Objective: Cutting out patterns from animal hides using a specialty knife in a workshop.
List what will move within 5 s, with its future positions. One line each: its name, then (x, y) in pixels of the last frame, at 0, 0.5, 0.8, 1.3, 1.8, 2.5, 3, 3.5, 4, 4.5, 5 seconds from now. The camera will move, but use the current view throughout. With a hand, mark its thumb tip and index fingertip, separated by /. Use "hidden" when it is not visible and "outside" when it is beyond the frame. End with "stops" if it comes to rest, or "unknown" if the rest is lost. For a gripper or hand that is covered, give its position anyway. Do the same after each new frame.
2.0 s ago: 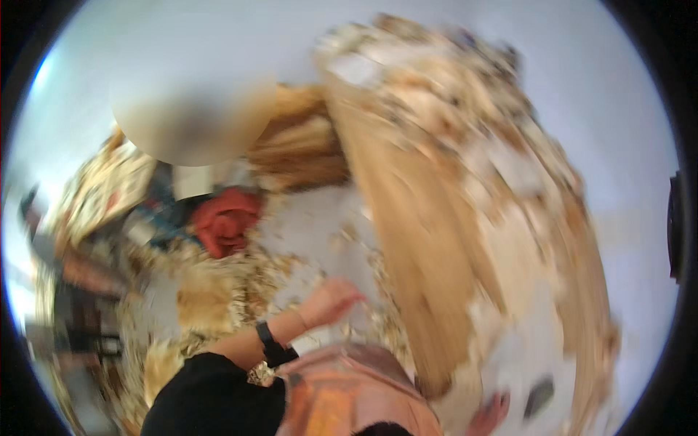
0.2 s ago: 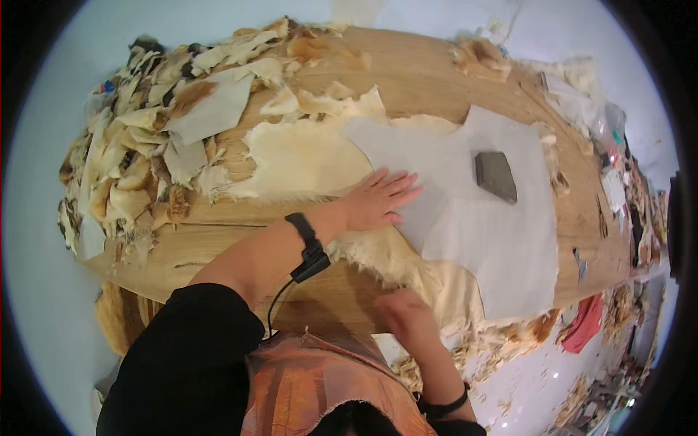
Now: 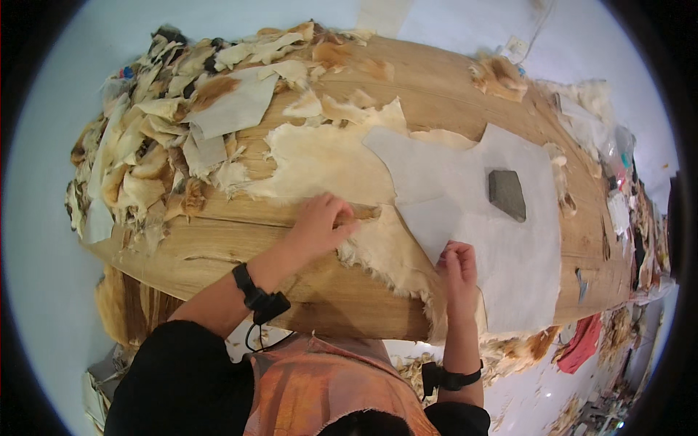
dark grey stone weight: (506, 193) (506, 193) (506, 193) (506, 193) (506, 193) (506, 193) (506, 193) (494, 206) (501, 222) stops
curved metal furrier's knife: (581, 284) (581, 284) (581, 284) (581, 284) (581, 284) (581, 284) (581, 284) (581, 284) (581, 284) (581, 284) (571, 267)
white vest-shaped paper pattern: (485, 218) (470, 219) stops
left hand: (353, 227)/(349, 215) (348, 243)/(336, 239) (313, 228)/(308, 220) (327, 237)/(321, 230) (351, 241)/(340, 238) (405, 248)/(422, 220) (427, 220)/(431, 189) (431, 224)/(435, 192) (436, 212)/(442, 181) (468, 298)/(475, 279) (454, 339)/(467, 329)
right hand: (444, 260)/(440, 259) (374, 226)/(387, 197) (375, 227)/(389, 198) (376, 226)/(390, 198) (424, 277)/(439, 258) (478, 298)/(481, 288) (529, 231)/(536, 214) (476, 231)/(475, 194) (519, 206)/(526, 187) (510, 274)/(512, 250) (568, 270)/(573, 264)

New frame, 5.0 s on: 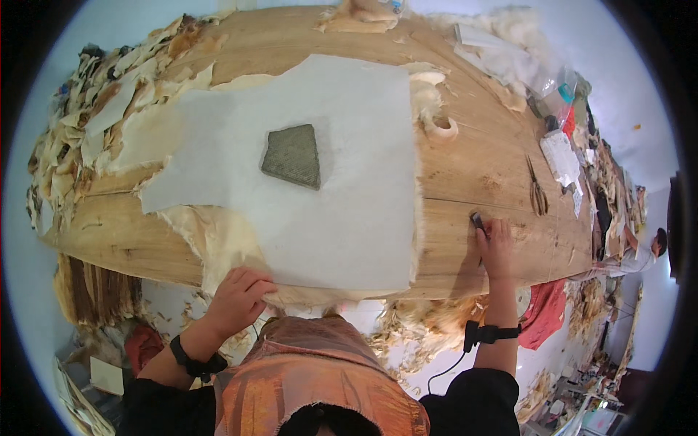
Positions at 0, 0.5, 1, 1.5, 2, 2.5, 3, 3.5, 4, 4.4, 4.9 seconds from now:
curved metal furrier's knife: (480, 227) (420, 227) (282, 283) (285, 289) (266, 249) (241, 226) (227, 185) (224, 207) (189, 200) (164, 204) (151, 196)
large cream animal hide: (231, 234) (231, 234) (245, 230) (238, 226) (228, 226) (215, 228) (216, 218) (207, 218) (188, 219) stops
cream fur offcut with pointed tip: hidden hidden hidden hidden hidden hidden hidden hidden hidden (201, 238) (116, 279)
left hand: (261, 301)/(272, 290) (272, 300)/(276, 291) (275, 299)/(274, 294) (273, 291)/(270, 284) (273, 298)/(271, 288) (265, 298)/(265, 287) (264, 251)/(253, 233) (245, 234)/(240, 228) (230, 246)/(231, 231) (215, 260)/(215, 246) (93, 301)/(88, 284)
right hand: (480, 232)/(488, 224) (443, 204)/(425, 202) (291, 267)/(282, 259) (291, 277)/(285, 272) (280, 247)/(273, 241) (261, 224)/(255, 221) (243, 183)/(240, 195) (242, 207)/(234, 209) (218, 211)/(195, 210) (182, 215)/(169, 215) (166, 204)/(160, 208)

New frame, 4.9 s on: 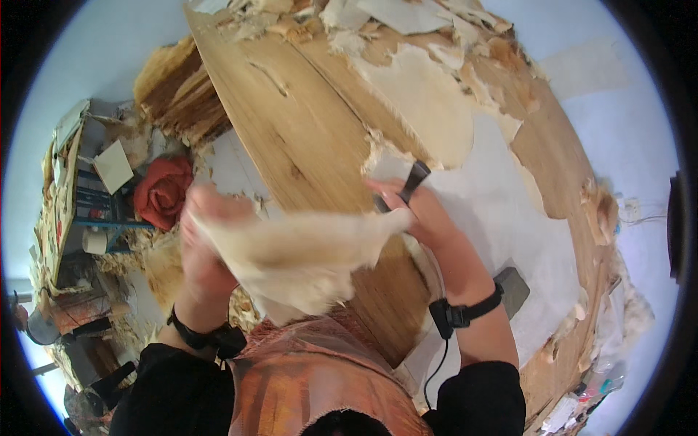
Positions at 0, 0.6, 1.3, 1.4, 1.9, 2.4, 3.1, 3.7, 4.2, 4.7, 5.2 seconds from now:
curved metal furrier's knife: (404, 190) (414, 221) (415, 226) (420, 233) (372, 118) (395, 157) (308, 115) (280, 145) (296, 111) (310, 95) (317, 100)
cream fur offcut with pointed tip: (300, 253) (315, 123) (305, 125) (307, 124) (314, 108) (313, 115) (299, 129) (325, 135) (327, 123) (324, 100) (318, 99)
ragged cream hide scrap: hidden hidden hidden hidden hidden hidden hidden hidden hidden (261, 67) (196, 86)
left hand: (222, 227)/(236, 197) (267, 84)/(288, 87) (258, 96)/(266, 85) (260, 91)/(274, 91) (284, 68)/(290, 72) (251, 135)/(263, 127) (253, 164)/(269, 144) (262, 136)/(263, 131) (251, 123)/(253, 124) (234, 102)/(239, 102) (205, 67)/(215, 46)
right hand: (389, 195)/(374, 181) (397, 211)/(386, 196) (411, 210)/(393, 204) (414, 213)/(397, 217) (365, 122)/(381, 116) (389, 154)/(404, 147) (306, 104)/(296, 107) (274, 134)/(273, 128) (286, 106)/(285, 106) (299, 86)/(301, 85) (320, 83)/(311, 83)

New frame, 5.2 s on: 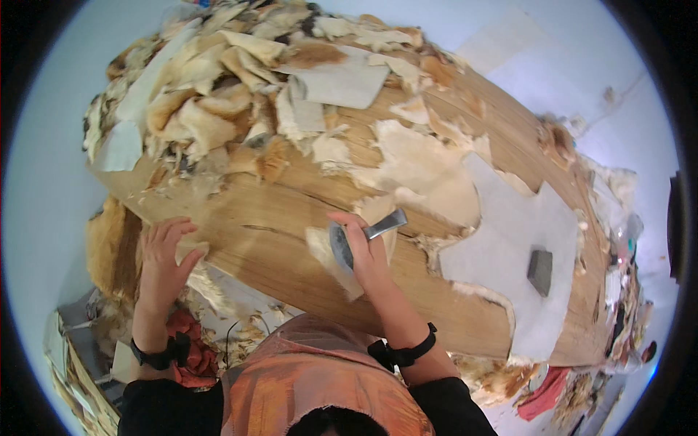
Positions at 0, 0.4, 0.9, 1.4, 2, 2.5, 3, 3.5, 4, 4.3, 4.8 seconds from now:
curved metal furrier's knife: (358, 237) (492, 273) (454, 245) (457, 249) (476, 250) (483, 250) (480, 246) (483, 265) (459, 265) (461, 257) (452, 266)
left hand: (193, 254)/(189, 226) (333, 238)/(336, 233) (421, 244)/(417, 233) (435, 263)/(422, 268) (410, 258)/(398, 262) (459, 231)/(460, 229) (459, 236)/(459, 230) (434, 239)/(428, 240) (445, 248)/(440, 247) (443, 245)/(440, 244) (438, 241)/(436, 239)
right hand: (353, 221)/(332, 218) (497, 258)/(478, 250) (451, 233)/(436, 233) (454, 235)/(440, 232) (475, 235)/(461, 233) (487, 238)/(474, 236) (482, 234)/(475, 230) (487, 252)/(477, 245) (465, 255)/(454, 252) (466, 247)/(459, 246) (453, 259)/(442, 256)

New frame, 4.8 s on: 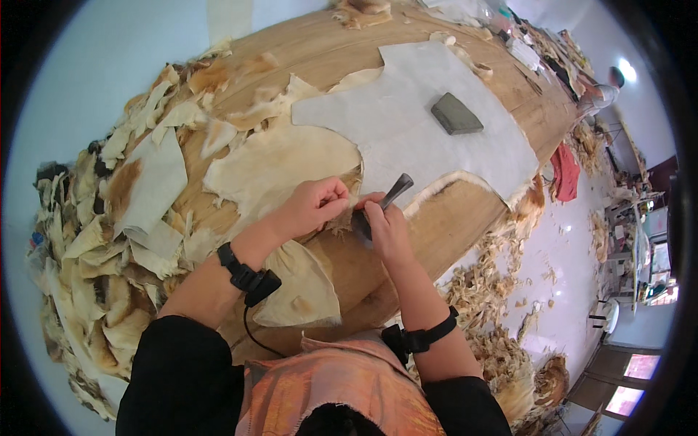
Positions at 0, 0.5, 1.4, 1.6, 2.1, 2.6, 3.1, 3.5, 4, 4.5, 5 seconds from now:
curved metal furrier's knife: (378, 206) (445, 197) (349, 190) (345, 192) (374, 200) (419, 180) (482, 216) (508, 174) (495, 119) (489, 126) (473, 122)
white vest-shaped paper pattern: (425, 129) (425, 129) (425, 129) (425, 129) (425, 129) (425, 129) (425, 129) (425, 129) (425, 129) (419, 132) (409, 132)
large cream animal hide: (457, 177) (457, 177) (457, 177) (457, 177) (457, 177) (457, 177) (457, 177) (457, 177) (457, 177) (422, 204) (410, 205)
small crumpled fur scrap: (342, 218) (345, 218) (350, 219) (354, 219) (364, 215) (381, 199) hidden hidden hidden hidden hidden
left hand: (344, 205)/(341, 204) (368, 218)/(369, 204) (349, 227)/(336, 226) (351, 227)/(339, 227) (352, 236)/(346, 232) outside (186, 382)/(178, 371) (321, 327)/(309, 307) (504, 173)/(499, 137) (326, 103)/(312, 94) (296, 110)/(286, 108)
right hand: (371, 201)/(363, 207) (447, 180)/(433, 185) (352, 209)/(349, 208) (345, 210)/(343, 208) (379, 213)/(378, 215) (415, 191)/(413, 203) (479, 220)/(478, 205) (508, 179)/(505, 168) (496, 122)/(493, 111) (487, 130)/(481, 112) (472, 125)/(464, 109)

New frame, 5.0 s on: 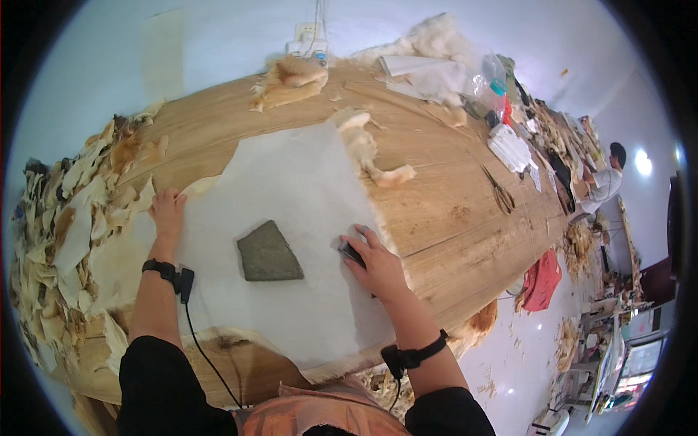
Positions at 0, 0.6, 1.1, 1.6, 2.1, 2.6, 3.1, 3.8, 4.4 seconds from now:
curved metal furrier's knife: (353, 257) (364, 280) (383, 304) (395, 310) (392, 301) (383, 268) (377, 284) (388, 274) (290, 349)
thin cream fur strip: hidden hidden hidden hidden hidden (398, 290) (464, 210) stops
left hand: (183, 199)/(177, 194) (378, 289)/(382, 258) (396, 307)/(391, 291) (405, 310)/(401, 297) (398, 298)/(399, 279) (391, 263)/(389, 244) (393, 286)/(388, 269) (299, 366)/(287, 363) (304, 366)/(308, 369)
right hand: (351, 261)/(348, 237) (364, 291)/(367, 271) (404, 310)/(407, 310) (403, 309)/(407, 314) (407, 313)/(413, 319) (429, 307)/(433, 314) (442, 289)/(434, 285) (384, 253)/(375, 267) (293, 363)/(288, 361)

